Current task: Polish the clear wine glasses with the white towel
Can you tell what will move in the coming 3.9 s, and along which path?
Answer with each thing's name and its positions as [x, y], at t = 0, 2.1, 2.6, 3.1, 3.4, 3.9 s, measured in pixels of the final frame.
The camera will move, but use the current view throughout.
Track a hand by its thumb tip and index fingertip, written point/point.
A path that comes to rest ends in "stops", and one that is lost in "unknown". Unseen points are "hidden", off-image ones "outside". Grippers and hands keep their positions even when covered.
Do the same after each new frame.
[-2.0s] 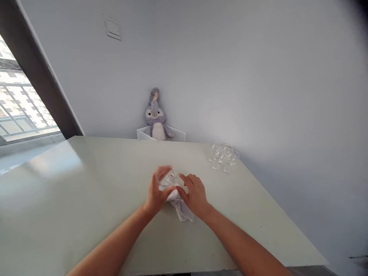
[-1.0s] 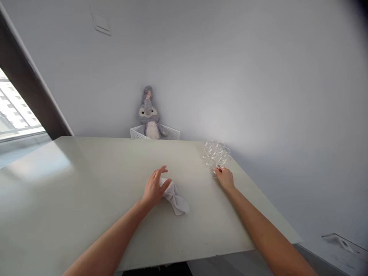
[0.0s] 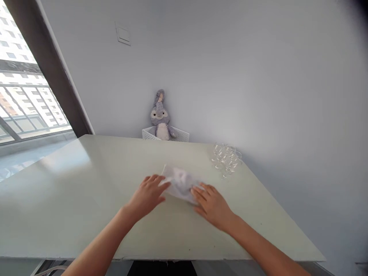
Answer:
white towel: [182, 184] [183, 201] [223, 213] [223, 213] [222, 210] [212, 193]
clear wine glass: [225, 166] [225, 166] [229, 169] [207, 168] [195, 164] [178, 167]
left hand: [164, 194]/[172, 185] [145, 232]/[149, 230] [194, 238]/[190, 224] [188, 178]/[190, 181] [184, 165]/[189, 168] [175, 165]/[175, 161]
right hand: [198, 204]/[192, 192] [190, 223]/[180, 211] [233, 180]/[232, 177] [207, 178]/[205, 172] [208, 219]/[200, 207] [207, 169]/[203, 170]

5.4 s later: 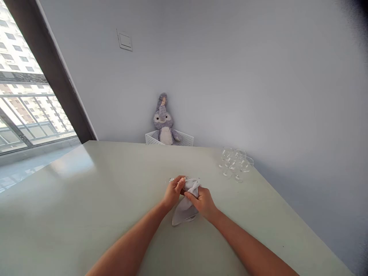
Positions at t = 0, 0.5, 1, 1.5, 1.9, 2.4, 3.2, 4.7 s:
white towel: [186, 204] [183, 203] [188, 197] [184, 199] [185, 201] [186, 196] [194, 194] [201, 231]
clear wine glass: [184, 184] [182, 184] [184, 178] [181, 183] [181, 183] [181, 179] [183, 181] [134, 155]
left hand: [185, 179]/[189, 179] [181, 177]/[186, 178] [181, 178]/[180, 170] [180, 176]/[183, 176] [183, 177]/[188, 178] [177, 173]/[180, 172] [189, 184]/[188, 184] [141, 160]/[138, 157]
right hand: [188, 191]/[188, 192] [185, 194]/[185, 194] [196, 180]/[194, 182] [187, 193]/[186, 196] [185, 194]/[184, 192] [189, 190]/[188, 189] [198, 175]/[189, 178] [206, 216]/[200, 196]

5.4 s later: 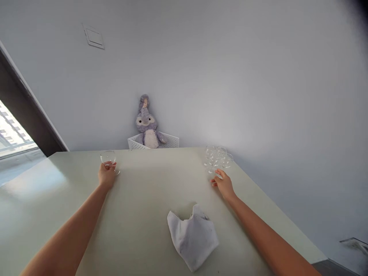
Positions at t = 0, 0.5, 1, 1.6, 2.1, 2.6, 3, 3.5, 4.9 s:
white towel: [193, 236] [193, 236] [190, 226] [199, 203] [209, 201] [158, 196] [175, 200] [170, 198] [168, 196]
clear wine glass: [212, 167] [179, 174] [155, 182] [154, 186] [150, 182] [147, 184] [161, 187] [163, 188] [161, 193]
left hand: [115, 168]/[111, 163] [163, 176]/[171, 174] [147, 174]/[153, 173] [147, 179]/[153, 178] [140, 177]/[146, 175] [150, 184]/[152, 176] [163, 192]/[162, 176] [167, 193]/[167, 179] [161, 184]/[167, 184]
right hand: [215, 176]/[216, 169] [178, 177]/[176, 174] [179, 254]/[181, 251] [203, 195]/[198, 197] [213, 185]/[214, 184] [152, 204]/[149, 187] [177, 182]/[170, 187] [173, 188]/[166, 193] [166, 202]/[165, 203]

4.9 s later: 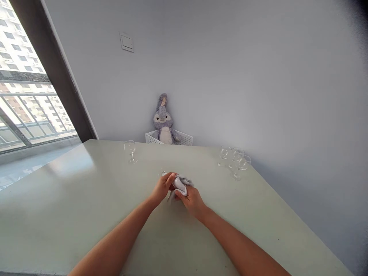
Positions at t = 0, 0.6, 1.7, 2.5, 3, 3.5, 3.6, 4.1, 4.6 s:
white towel: [179, 187] [179, 189] [187, 182] [182, 173] [183, 175] [187, 175] [188, 173] [191, 180] [189, 182]
clear wine glass: [174, 182] [175, 177] [183, 174] [178, 172] [181, 173] [175, 176] [174, 176] [149, 165] [121, 162]
left hand: [175, 174]/[180, 175] [176, 177]/[180, 171] [175, 180]/[178, 171] [176, 185]/[174, 187] [176, 184]/[181, 172] [182, 177]/[179, 170] [182, 178]/[177, 171] [155, 162]/[149, 156] [129, 157]/[116, 154]
right hand: [179, 189]/[178, 191] [185, 181]/[180, 187] [189, 177]/[186, 182] [184, 184]/[179, 178] [186, 178]/[180, 175] [184, 182]/[184, 183] [185, 182]/[184, 182] [195, 175]/[194, 175] [193, 177]/[192, 178]

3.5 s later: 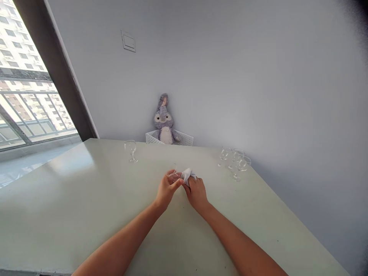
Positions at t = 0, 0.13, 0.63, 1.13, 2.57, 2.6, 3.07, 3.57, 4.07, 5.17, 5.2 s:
white towel: [187, 176] [188, 174] [191, 180] [189, 182] [189, 221] [189, 221] [189, 221] [189, 221] [188, 201] [178, 199] [178, 198]
clear wine glass: [176, 176] [175, 176] [150, 165] [121, 161] [118, 151] stops
clear wine glass: [238, 169] [238, 169] [238, 169] [238, 169] [238, 169] [238, 169] [237, 166] [177, 181] [164, 178] [174, 180] [174, 180]
left hand: [182, 178]/[179, 171] [182, 179]/[177, 171] [156, 162]/[149, 156] [129, 157]/[117, 153] [128, 159]/[114, 153] [128, 159]/[114, 153] [170, 178]/[165, 169] [173, 168]/[183, 167] [162, 169]/[167, 169] [180, 185]/[180, 176] [180, 185]/[180, 176]
right hand: [184, 183]/[184, 183] [185, 183]/[184, 182] [195, 175]/[194, 176] [193, 178]/[192, 179] [217, 199]/[214, 193] [218, 193]/[215, 188] [231, 169]/[231, 169] [189, 178]/[181, 172] [183, 212]/[179, 211] [176, 194]/[174, 193] [175, 195]/[174, 194]

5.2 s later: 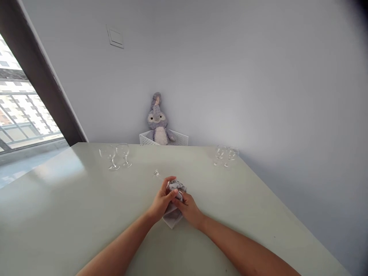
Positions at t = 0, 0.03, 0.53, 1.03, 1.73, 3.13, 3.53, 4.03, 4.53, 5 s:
white towel: [175, 204] [175, 204] [175, 204] [176, 204] [176, 202] [179, 200] [178, 197] [184, 186] [197, 172] [190, 192]
clear wine glass: [171, 185] [171, 185] [171, 185] [172, 185] [169, 188] [172, 183] [172, 184] [177, 178] [172, 179] [182, 190]
left hand: [177, 190]/[176, 179] [176, 189]/[176, 179] [174, 187]/[176, 178] [174, 187]/[175, 177] [169, 181]/[176, 186] [175, 189]/[175, 174] [174, 188]/[177, 175] [169, 184]/[173, 174] [167, 184]/[169, 179] [179, 198]/[180, 194]
right hand: [173, 199]/[171, 198] [172, 200]/[171, 199] [173, 202]/[169, 197] [173, 200]/[170, 197] [173, 205]/[171, 200] [184, 183]/[179, 188] [181, 189]/[176, 190] [183, 187]/[185, 191] [199, 170]/[197, 175] [188, 180]/[184, 185]

